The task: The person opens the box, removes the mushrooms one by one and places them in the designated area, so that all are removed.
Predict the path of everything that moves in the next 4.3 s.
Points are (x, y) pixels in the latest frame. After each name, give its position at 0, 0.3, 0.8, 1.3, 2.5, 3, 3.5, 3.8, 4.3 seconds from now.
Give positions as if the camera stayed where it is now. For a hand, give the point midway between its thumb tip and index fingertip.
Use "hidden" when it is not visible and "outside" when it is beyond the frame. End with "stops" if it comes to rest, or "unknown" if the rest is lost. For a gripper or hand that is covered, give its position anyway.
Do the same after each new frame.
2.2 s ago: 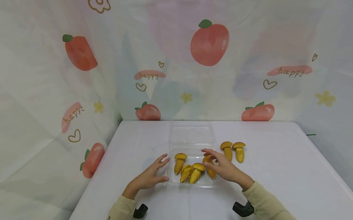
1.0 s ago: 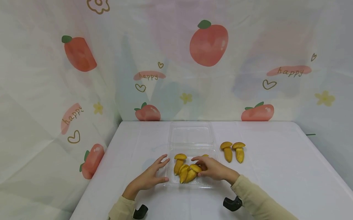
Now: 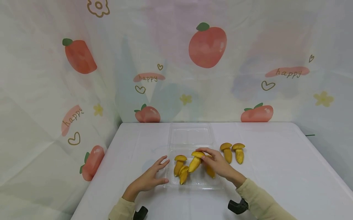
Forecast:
yellow toy mushroom: (196, 161) (198, 161) (201, 161) (206, 158) (228, 152) (238, 151) (246, 151) (248, 150) (252, 152)
right hand: (204, 153) (202, 156) (206, 155) (212, 151) (233, 150) (241, 148) (251, 147) (253, 147) (258, 148)

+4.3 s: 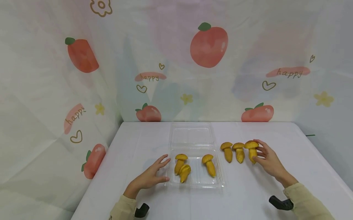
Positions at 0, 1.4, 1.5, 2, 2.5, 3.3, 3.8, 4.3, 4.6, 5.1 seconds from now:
right hand: (258, 148) (260, 149) (259, 150) (259, 149) (259, 149) (261, 142) (247, 140) (234, 143) (226, 145) (215, 152)

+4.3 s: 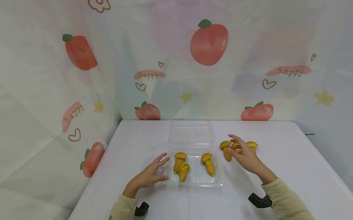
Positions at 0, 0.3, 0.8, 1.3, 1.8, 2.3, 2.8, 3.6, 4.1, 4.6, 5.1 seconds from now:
yellow toy mushroom: (184, 171) (184, 171) (184, 171) (184, 171) (184, 171) (183, 171) (183, 172) (191, 163) (196, 164) (197, 164) (207, 156)
right hand: (233, 142) (225, 144) (214, 151) (203, 157) (195, 162) (191, 165) (188, 167) (196, 161) (202, 160) (202, 161) (213, 154)

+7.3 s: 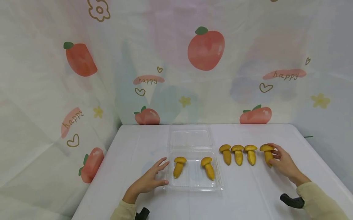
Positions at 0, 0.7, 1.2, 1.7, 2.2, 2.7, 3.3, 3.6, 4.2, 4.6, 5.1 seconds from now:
right hand: (274, 151) (272, 152) (273, 149) (277, 147) (268, 143) (254, 143) (237, 147) (230, 149) (214, 157) (203, 162) (192, 164)

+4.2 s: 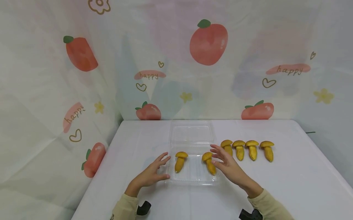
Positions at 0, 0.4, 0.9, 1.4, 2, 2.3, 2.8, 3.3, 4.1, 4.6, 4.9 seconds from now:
yellow toy mushroom: (180, 161) (180, 161) (180, 161) (180, 161) (182, 160) (184, 159) (192, 157) (202, 157) (225, 151) (237, 149) (244, 150)
right hand: (215, 153) (204, 158) (194, 159) (188, 158) (187, 156) (189, 155) (197, 155) (207, 154) (230, 148) (242, 147) (250, 147)

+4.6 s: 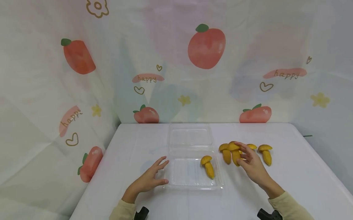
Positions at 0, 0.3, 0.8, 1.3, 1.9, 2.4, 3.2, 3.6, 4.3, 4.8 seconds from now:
yellow toy mushroom: (235, 153) (243, 153) (258, 152) (268, 152) (279, 151) stops
right hand: (240, 150) (248, 151) (264, 151) (274, 149) (285, 149) (288, 151) (288, 150) (286, 148) (287, 146) (279, 145)

